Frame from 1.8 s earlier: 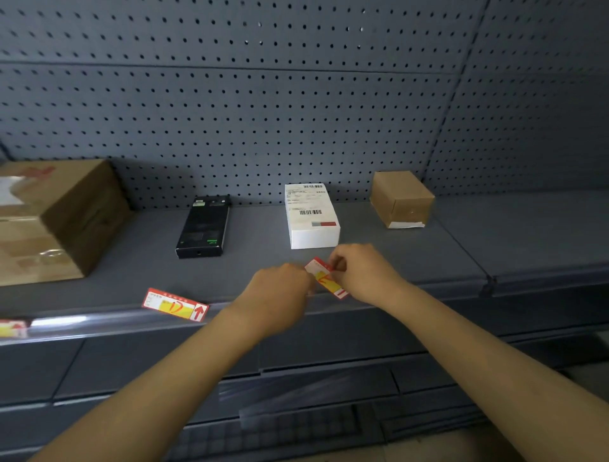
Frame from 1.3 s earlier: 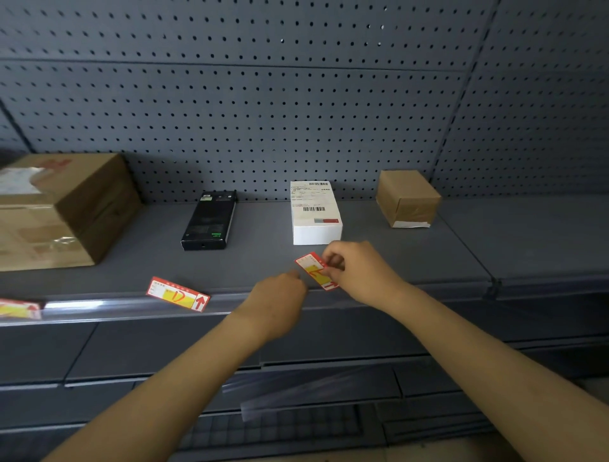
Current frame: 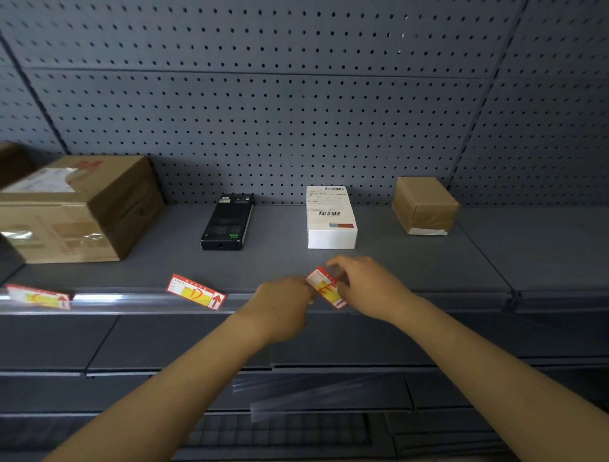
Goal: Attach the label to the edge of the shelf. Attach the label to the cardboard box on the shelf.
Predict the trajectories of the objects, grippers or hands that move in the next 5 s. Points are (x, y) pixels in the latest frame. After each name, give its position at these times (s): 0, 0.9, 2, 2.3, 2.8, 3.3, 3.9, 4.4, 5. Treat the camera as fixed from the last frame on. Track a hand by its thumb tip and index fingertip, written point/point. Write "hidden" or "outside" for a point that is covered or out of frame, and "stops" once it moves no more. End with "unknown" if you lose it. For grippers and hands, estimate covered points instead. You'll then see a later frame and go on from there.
red and yellow label marked E: (326, 288) hidden hidden hidden hidden hidden hidden (347, 291) (347, 291)
red and yellow label marked F: hidden outside outside outside outside outside outside outside (45, 321)
left hand: (306, 313)/(314, 295) outside outside outside outside outside outside outside outside/(31, 262)
right hand: (332, 284)/(327, 265) outside outside outside outside outside outside outside outside

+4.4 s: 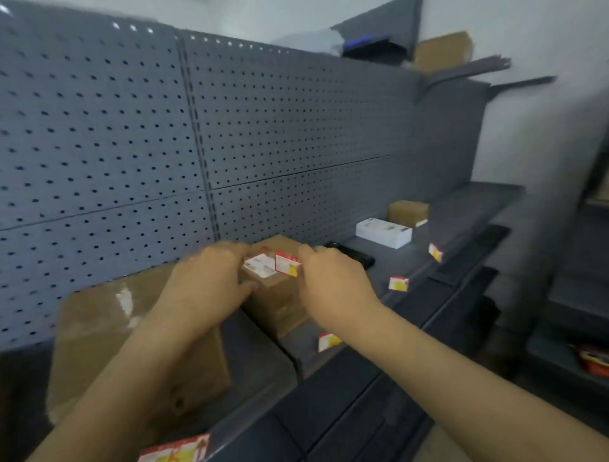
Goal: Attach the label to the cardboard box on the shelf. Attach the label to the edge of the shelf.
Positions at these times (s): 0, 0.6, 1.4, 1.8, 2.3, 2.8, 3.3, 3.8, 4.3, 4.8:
red and yellow label marked F: (288, 265) (483, 244) (536, 217) (505, 210) (476, 211) (465, 222) (464, 225) (465, 225) (466, 229) (470, 230)
left hand: (258, 280)/(258, 251) (464, 248)/(462, 229) (519, 222)/(512, 210) (491, 213)/(483, 205) (466, 212)/(457, 208) (464, 228)/(455, 227) (467, 239)/(461, 240) stops
right hand: (300, 266)/(299, 258) (507, 245)/(506, 245) (549, 213)/(547, 213) (518, 206)/(515, 208) (484, 203)/(480, 208) (471, 216)/(468, 220) (466, 222)/(463, 224) (466, 223)/(464, 224) (465, 226)/(460, 229) (466, 229)/(461, 229)

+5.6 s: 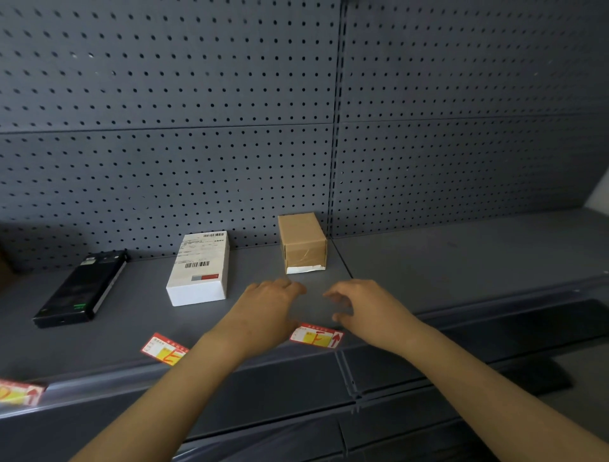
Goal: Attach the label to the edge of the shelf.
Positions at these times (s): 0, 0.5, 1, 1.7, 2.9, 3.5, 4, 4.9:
red and yellow label marked E: (167, 351) (167, 351) (167, 351) (167, 351) (167, 351) (167, 361) (166, 373) (169, 376)
left hand: (301, 318)/(310, 282) (300, 324)/(310, 328) (294, 334)/(299, 333) (291, 339)/(296, 337) (187, 343)/(197, 323) (154, 351)/(165, 332) (138, 360)/(156, 359) (147, 370)/(163, 362)
right hand: (331, 315)/(322, 289) (339, 326)/(327, 324) (337, 331)/(322, 329) (340, 334)/(323, 329) (296, 333)/(284, 333) (178, 365)/(190, 341) (196, 359)/(190, 359) (195, 359)/(187, 354)

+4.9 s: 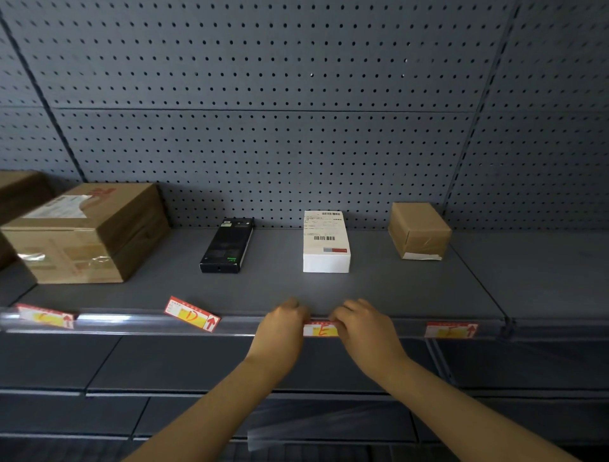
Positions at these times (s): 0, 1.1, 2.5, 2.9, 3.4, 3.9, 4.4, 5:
red and yellow label marked E: (321, 329) (328, 329) (337, 329) stops
red and yellow label marked D: (192, 314) (192, 314) (200, 316) (200, 326) stops
left hand: (299, 320)/(308, 316) (294, 325)/(309, 318) (164, 299)/(180, 296) (168, 312)/(181, 316) (157, 329)/(186, 311) (159, 326)/(183, 309) (161, 328)/(185, 310) (105, 308)/(120, 294)
right hand: (339, 319)/(330, 314) (350, 318)/(344, 316) (201, 323)/(201, 304) (204, 318)/(203, 314) (212, 324)/(207, 314) (212, 325)/(213, 318) (216, 321)/(217, 319) (238, 281)/(230, 276)

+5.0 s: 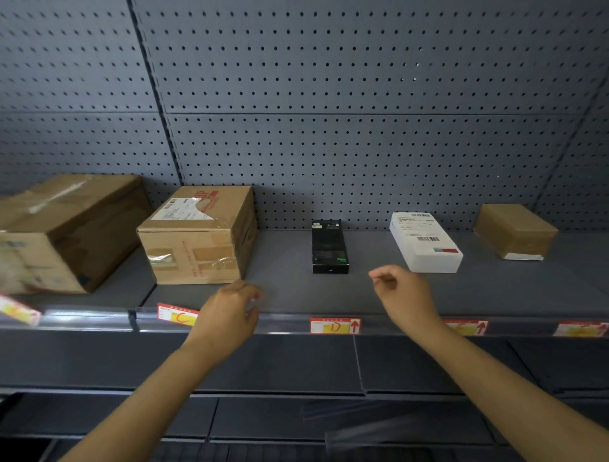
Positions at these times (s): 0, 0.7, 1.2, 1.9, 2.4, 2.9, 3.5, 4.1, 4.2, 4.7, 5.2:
red and yellow label marked B: (18, 310) (18, 310) (18, 310) (18, 310) (18, 310) (18, 310) (18, 309) (21, 318) (24, 318) (19, 320) (8, 320)
left hand: (253, 306)/(261, 294) (149, 312)/(165, 299) (150, 313)/(168, 313) (141, 329)/(169, 307) (135, 328)/(158, 306) (57, 309)/(73, 286) outside outside outside outside/(5, 307) outside/(8, 304)
right hand: (376, 280)/(367, 276) (187, 319)/(187, 306) (202, 315)/(195, 313) (204, 318)/(195, 309) (206, 305)/(198, 285) (153, 293)/(142, 285) (12, 311)/(10, 304) (34, 315)/(26, 304) (38, 318)/(31, 303) (33, 316)/(31, 307) (27, 309)/(25, 298)

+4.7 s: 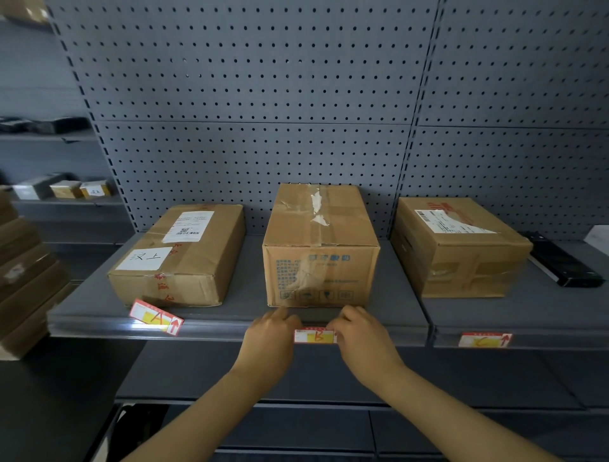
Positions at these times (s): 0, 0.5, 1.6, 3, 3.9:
red and yellow label marked B: (316, 335) (320, 335) (301, 335) stops
red and yellow label marked A: (156, 317) (156, 317) (166, 318) (170, 331) (176, 331)
left hand: (287, 331)/(299, 322) (284, 336)/(305, 318) (116, 307)/(140, 290) (135, 320)/(138, 323) (141, 315)/(149, 314)
right hand: (342, 331)/(325, 321) (347, 325)/(331, 313) (160, 323)/(158, 315) (171, 320)/(169, 317) (179, 322)/(175, 312)

